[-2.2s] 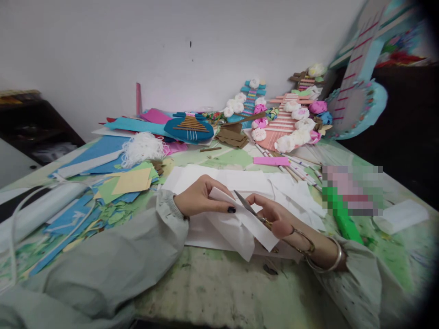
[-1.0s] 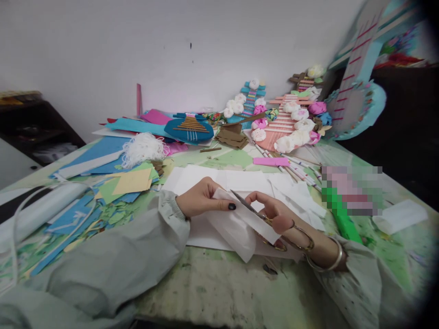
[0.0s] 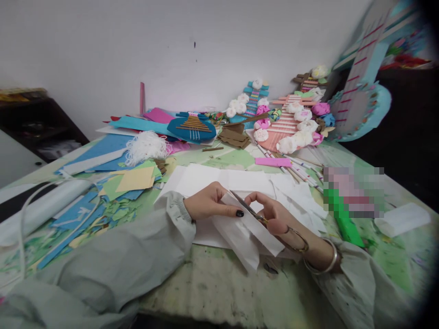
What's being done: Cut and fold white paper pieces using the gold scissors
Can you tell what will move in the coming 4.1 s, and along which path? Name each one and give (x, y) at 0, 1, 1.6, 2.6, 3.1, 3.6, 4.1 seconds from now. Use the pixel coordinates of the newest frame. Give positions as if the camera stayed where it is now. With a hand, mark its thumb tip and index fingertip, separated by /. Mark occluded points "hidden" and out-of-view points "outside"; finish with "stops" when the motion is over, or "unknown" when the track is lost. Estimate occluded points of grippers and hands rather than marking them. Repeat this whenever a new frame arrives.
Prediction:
gold scissors: (261, 220) (307, 185) (298, 189) (279, 180) (269, 182) (264, 188) (269, 192)
thin white paper piece: (248, 233) (217, 238) hidden (188, 176) stops
thin white paper piece: (248, 182) (248, 182) (248, 182) (246, 168) (239, 180) stops
left hand: (243, 216)/(244, 217) (215, 212)/(227, 197) unknown
right hand: (270, 225)/(246, 207) (290, 186)/(296, 178) (292, 192)/(294, 187) (266, 178)/(269, 181) (254, 189)/(257, 183) (247, 196)/(252, 188) (252, 193)/(252, 179)

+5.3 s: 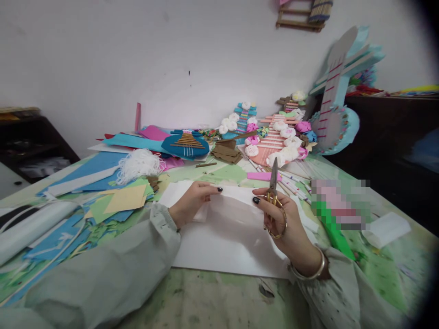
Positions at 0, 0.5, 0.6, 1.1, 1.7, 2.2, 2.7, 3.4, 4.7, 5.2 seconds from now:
gold scissors: (272, 195) (272, 195) (270, 196) (273, 192) (250, 220) (250, 224) (246, 232) (247, 231) (244, 228) (242, 226)
thin white paper piece: (236, 204) (234, 201) (234, 203) (228, 203) (214, 202) (208, 220) (210, 230) (212, 230) (213, 224) (214, 221)
left hand: (222, 189)/(217, 194) (222, 187)/(219, 190) (224, 190)/(223, 188) (219, 192)/(215, 188) (204, 185)/(200, 182) (202, 196)/(198, 191) (205, 207)/(198, 201) (201, 207)/(198, 202) (225, 217)/(226, 202) (224, 212)/(225, 191)
right hand: (255, 199)/(255, 194) (255, 199)/(260, 193) (254, 200)/(260, 194) (265, 191)/(259, 195) (259, 221)/(238, 238) (262, 225)/(235, 244) (259, 229)/(229, 250) (262, 232)/(240, 258) (247, 237)/(231, 244) (247, 234)/(237, 246)

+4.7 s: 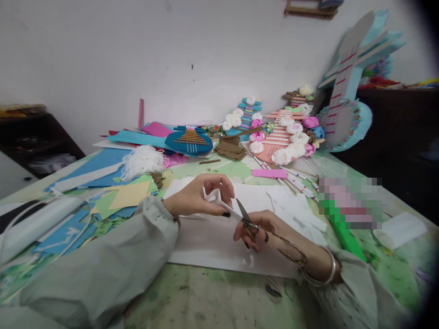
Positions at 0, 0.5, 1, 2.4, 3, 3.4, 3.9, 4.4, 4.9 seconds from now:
thin white paper piece: (218, 221) (219, 219) (221, 207) (229, 220) (231, 225) (231, 225) (234, 221) (237, 227) (237, 228)
left hand: (231, 215)/(232, 199) (230, 210)/(231, 188) (220, 195)/(222, 186) (228, 207)/(230, 196) (228, 212)/(236, 199) (225, 212)/(233, 197) (225, 204)/(229, 192) (228, 210)/(236, 196) (229, 210)/(239, 191)
right hand: (255, 236)/(237, 242) (255, 234)/(243, 245) (261, 221)/(247, 241) (260, 234)/(244, 229) (257, 237)/(250, 233) (248, 243)/(253, 231) (261, 229)/(246, 219) (259, 232)/(242, 217) (255, 229)/(242, 217)

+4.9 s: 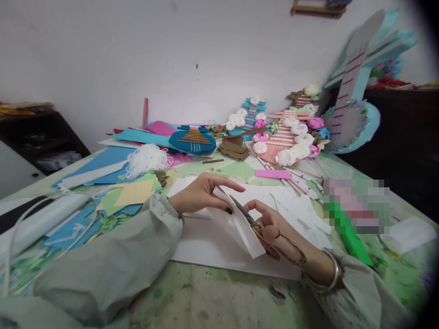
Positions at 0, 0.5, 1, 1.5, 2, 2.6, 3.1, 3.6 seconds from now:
gold scissors: (255, 226) (255, 226) (256, 225) (258, 221) (259, 222) (259, 224) (277, 200) (306, 197)
thin white paper piece: (241, 228) (242, 233) (240, 229) (240, 225) (243, 230) (243, 230) (241, 224) (215, 232)
left hand: (233, 210)/(243, 191) (238, 216)/(248, 195) (236, 210)/(246, 190) (233, 197)/(237, 186) (238, 204)/(242, 191) (237, 204)/(240, 191) (234, 197)/(237, 186) (242, 196)/(237, 196)
right hand: (259, 230)/(245, 217) (258, 228)/(244, 216) (261, 227)/(245, 215) (265, 227)/(245, 214) (262, 227)/(243, 213) (260, 230)/(247, 213) (267, 198)/(270, 192) (308, 202)/(305, 200)

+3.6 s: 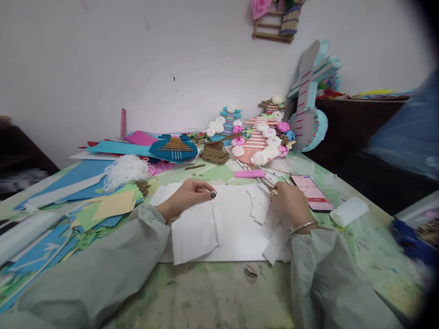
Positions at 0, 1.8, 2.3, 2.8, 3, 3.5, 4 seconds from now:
gold scissors: (274, 190) (283, 206) stops
thin white paper piece: (195, 230) (218, 207) (218, 207) (215, 203) (226, 209) (226, 213) (229, 212)
left hand: (218, 195)/(215, 195) (232, 233)/(233, 222) (232, 232)/(231, 219) (228, 230)/(228, 222) (221, 231)/(225, 215) (213, 223)/(219, 217) (219, 230)/(219, 226)

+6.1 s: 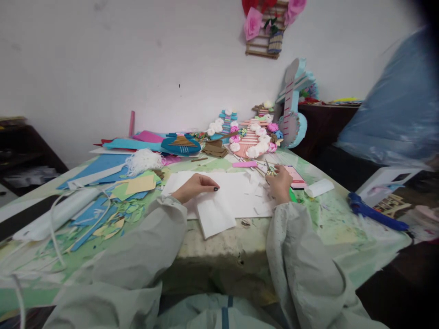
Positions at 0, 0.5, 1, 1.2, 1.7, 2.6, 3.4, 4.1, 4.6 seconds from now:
gold scissors: (270, 170) (272, 168) (236, 187) (234, 189) stops
thin white paper piece: (215, 212) (216, 206) (217, 201) (219, 200) (222, 204) stops
left hand: (218, 190)/(219, 188) (217, 183)/(218, 174) (216, 177)/(215, 170) (216, 176)/(215, 169) (221, 180)/(220, 172) stops
right hand: (268, 176)/(274, 167) (268, 166)/(270, 161) (231, 190)/(232, 188) (227, 195)/(230, 191) (225, 196)/(227, 192) (226, 192)/(227, 191) (227, 196)/(226, 193) stops

